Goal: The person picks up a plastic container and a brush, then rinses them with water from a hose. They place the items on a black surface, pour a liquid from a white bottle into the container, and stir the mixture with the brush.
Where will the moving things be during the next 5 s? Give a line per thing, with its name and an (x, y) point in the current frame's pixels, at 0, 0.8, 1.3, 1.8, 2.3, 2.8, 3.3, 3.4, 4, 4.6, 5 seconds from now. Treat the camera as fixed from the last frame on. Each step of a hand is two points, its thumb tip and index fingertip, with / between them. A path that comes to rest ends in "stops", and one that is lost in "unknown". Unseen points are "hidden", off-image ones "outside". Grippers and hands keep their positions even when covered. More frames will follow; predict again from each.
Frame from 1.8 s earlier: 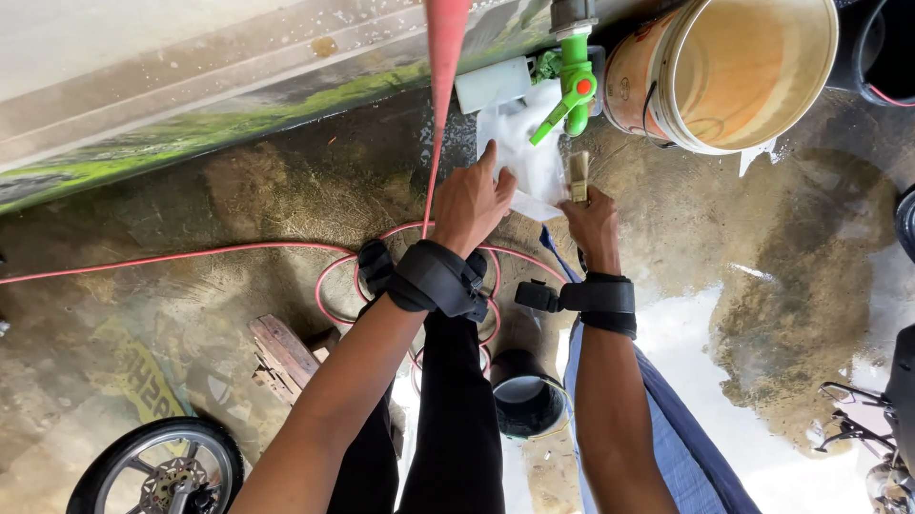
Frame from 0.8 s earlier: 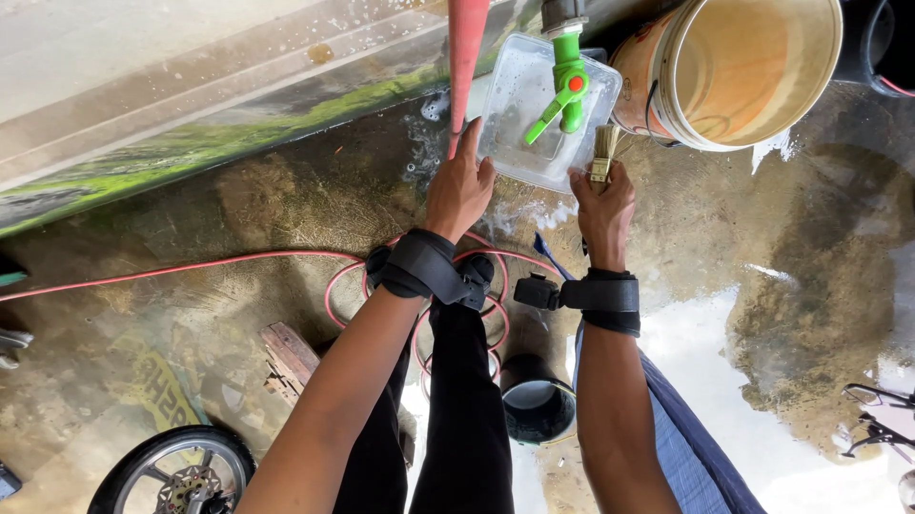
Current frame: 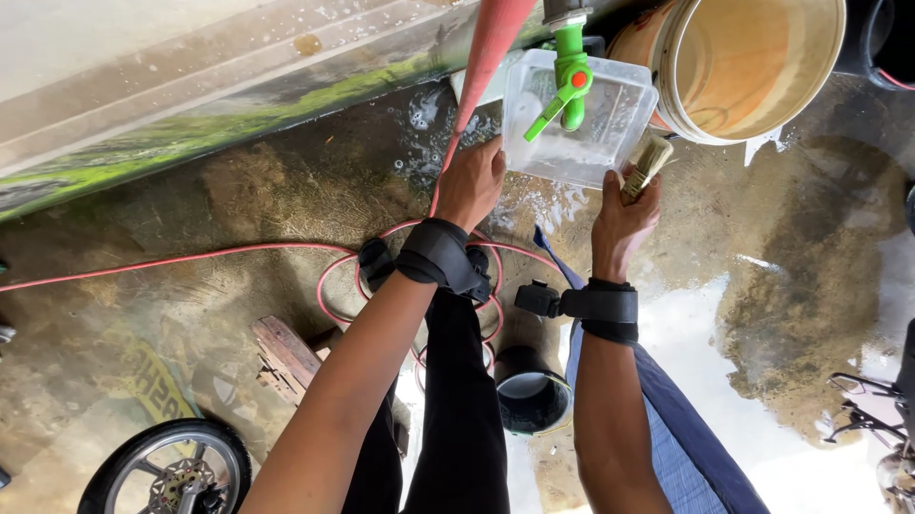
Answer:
clear plastic container: (575, 120) (498, 176) (508, 191) (505, 201) (509, 202) (504, 207) (509, 202) (515, 186) (524, 154) (525, 209) (534, 140)
wooden-handled paintbrush: (639, 174) (568, 168) (564, 149) hidden hidden hidden hidden hidden (585, 167) (582, 168) (598, 157)
left hand: (501, 154)/(496, 152) (481, 186)/(463, 192) (470, 196)/(457, 211) (466, 205)/(453, 222) (469, 206)/(454, 226) (464, 210)/(448, 228) (464, 209)/(450, 215) (469, 201)/(463, 198) (475, 178)/(462, 185) (475, 208)/(465, 226) (482, 180)/(470, 164)
right hand: (608, 174)/(626, 170) (567, 160)/(565, 154) (554, 131)/(550, 133) (552, 121)/(549, 128) (545, 126)/(537, 120) (556, 120)/(546, 133) (534, 124)/(554, 98) (542, 123)/(549, 101) (573, 180)/(588, 171) (574, 179)/(590, 181) (586, 171)/(600, 157)

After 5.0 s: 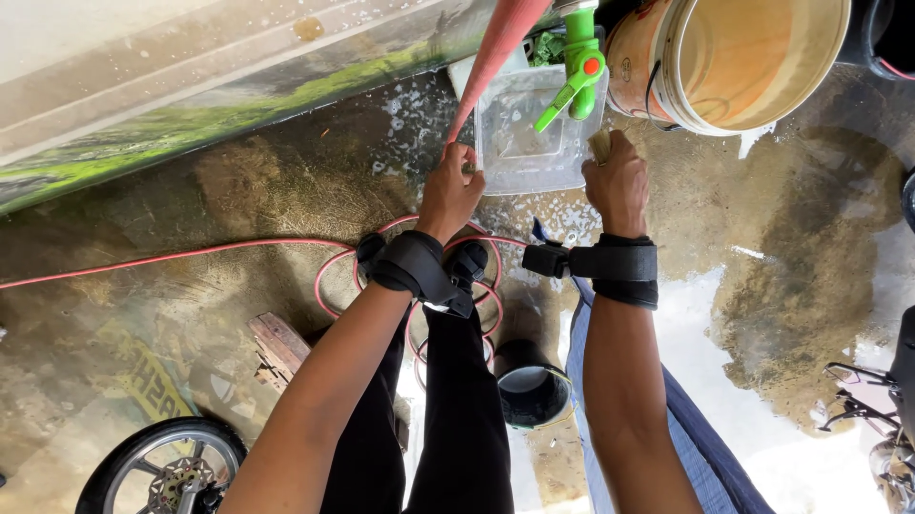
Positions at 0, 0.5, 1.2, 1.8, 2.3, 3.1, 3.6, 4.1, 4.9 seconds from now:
clear plastic container: (535, 131) (541, 132) (528, 128) (527, 124) (541, 139) (511, 146) (472, 210) (311, 290) outside
wooden-handled paintbrush: (600, 148) (630, 128) (597, 110) (619, 126) (622, 118) (608, 90) (552, 205) (379, 273) outside
green tap lever: (566, 94) (566, 94) (568, 93) (593, 90) (589, 98) (563, 65) (612, 49) hidden hidden
left hand: (482, 173)/(470, 157) (491, 174)/(479, 146) (491, 171)/(474, 135) (485, 170)/(469, 121) (487, 179)/(480, 127) (466, 190)/(450, 143) (430, 247)/(417, 204) (271, 328)/(266, 292) outside
right hand: (588, 162)/(602, 149) (607, 122)/(632, 98) (521, 139)/(590, 43) (593, 135)/(603, 48) (573, 162)/(591, 58) (537, 111)/(599, 47) (531, 196)/(547, 199) (357, 281)/(384, 281) outside

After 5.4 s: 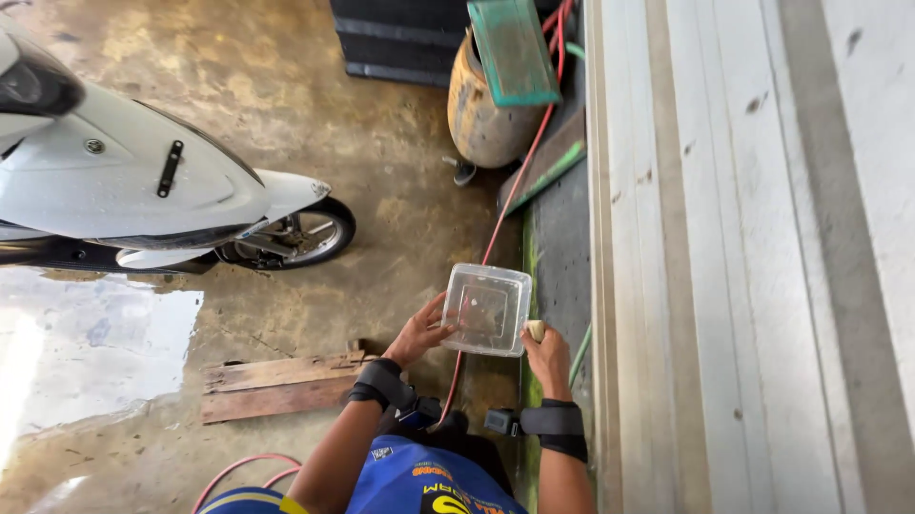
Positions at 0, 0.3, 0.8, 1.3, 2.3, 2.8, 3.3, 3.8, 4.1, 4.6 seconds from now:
clear plastic container: (486, 310) (481, 253) (451, 122) (423, 17) outside outside outside outside stops
wooden-handled paintbrush: (536, 331) (532, 269) (500, 150) (468, 40) outside outside outside outside stops
left hand: (452, 325)/(449, 289) (445, 266)/(441, 236) (413, 124)/(413, 104) (394, 14)/outside outside outside outside outside outside outside
right hand: (522, 326)/(530, 325) (517, 268)/(523, 264) (483, 142)/(491, 143) (453, 30)/(465, 35) outside outside outside outside outside outside

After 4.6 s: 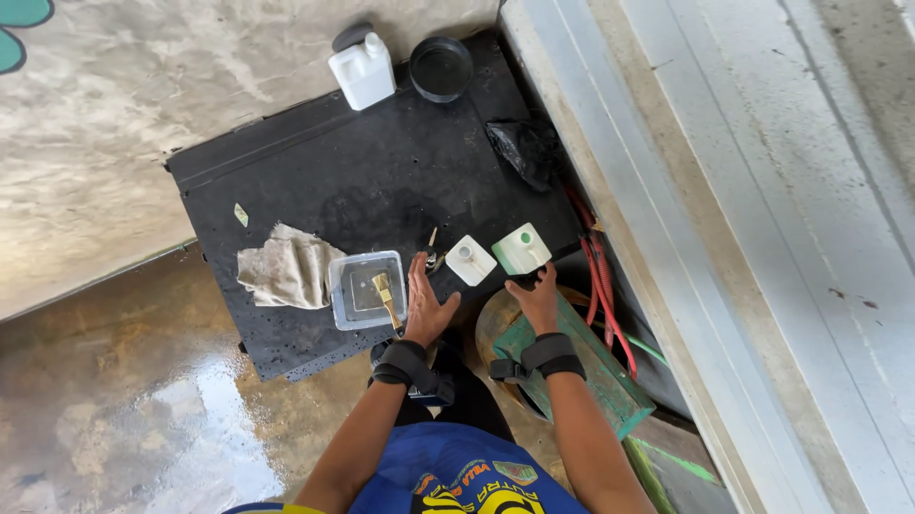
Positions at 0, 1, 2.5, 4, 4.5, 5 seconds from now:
white bottle of green liquid: (520, 250) (522, 283) (384, 330) (381, 325) (363, 275) (384, 223)
left hand: (456, 294)/(422, 253) (458, 327)/(420, 288) (355, 319)/(392, 327) (345, 315)/(385, 317) (339, 286)/(352, 286) (337, 293)/(334, 288)
right hand: (508, 283)/(545, 263) (515, 294)/(543, 280) (366, 323)/(385, 298) (372, 320)/(394, 291) (371, 282)/(390, 250) (392, 235)/(412, 201)

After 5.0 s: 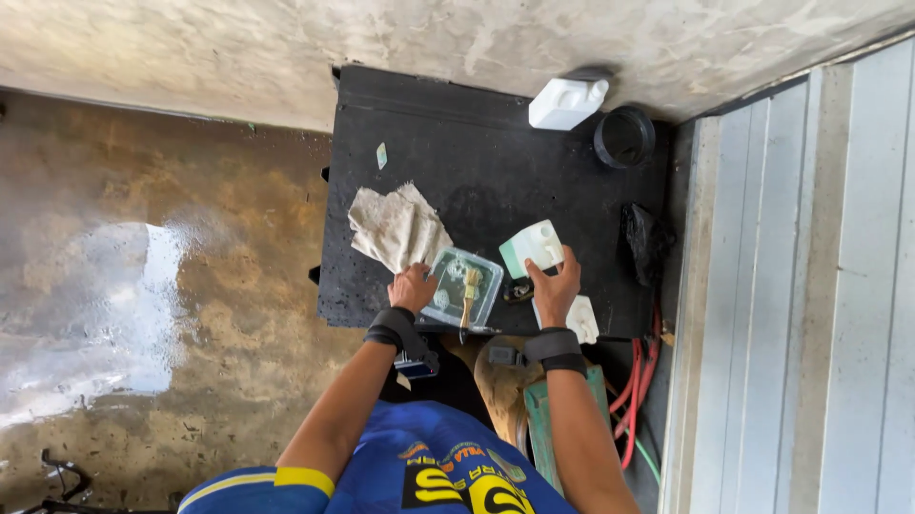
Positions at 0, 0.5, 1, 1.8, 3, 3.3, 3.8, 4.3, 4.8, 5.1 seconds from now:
clear plastic container: (462, 288) (464, 283) (460, 285) (438, 334) outside outside outside outside outside outside
left hand: (434, 276)/(427, 267) (434, 280)/(423, 265) (427, 285)/(421, 266) (406, 310)/(414, 301) outside outside outside outside outside outside
right hand: (528, 261)/(561, 243) (523, 264)/(553, 246) (484, 303)/(492, 289) (446, 362)/(450, 357) outside outside outside outside outside outside

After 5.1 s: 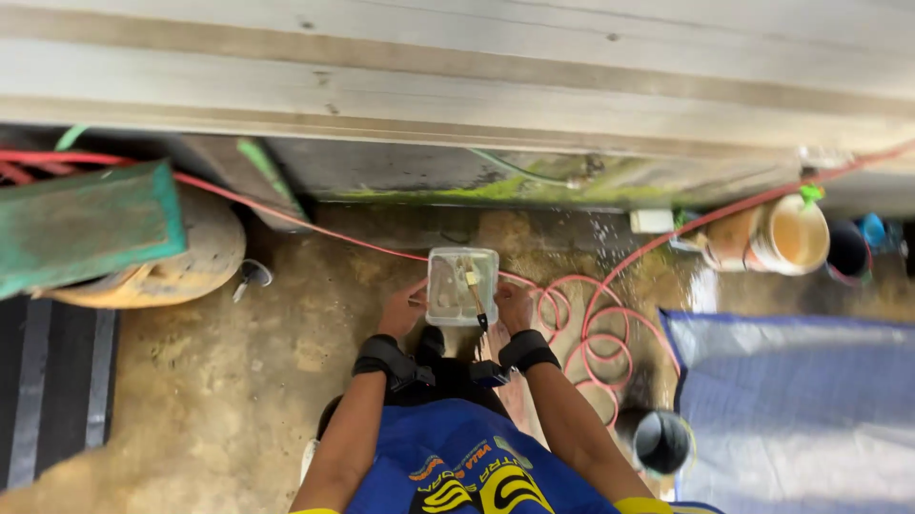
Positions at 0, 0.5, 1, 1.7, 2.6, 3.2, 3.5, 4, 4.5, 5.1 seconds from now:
clear plastic container: (462, 286) (418, 318) (408, 355) (399, 387) (420, 444) (449, 481) (447, 487) (444, 458) (427, 396) (418, 345)
left hand: (427, 304)/(427, 276) (388, 359)/(380, 333) (380, 400)/(366, 375) (400, 440)/(374, 426) (437, 493)/(408, 487) outside outside (457, 503)/(431, 499) (436, 432)/(416, 429) (428, 373)/(410, 369)
right hand: (498, 291)/(499, 283) (460, 314)/(459, 305) (442, 332)/(438, 323) (421, 349)/(413, 343) (434, 406)/(426, 399) (468, 443)/(458, 432) (470, 449)/(461, 438) (454, 424)/(446, 414) (439, 361)/(432, 361) (431, 323)/(424, 321)

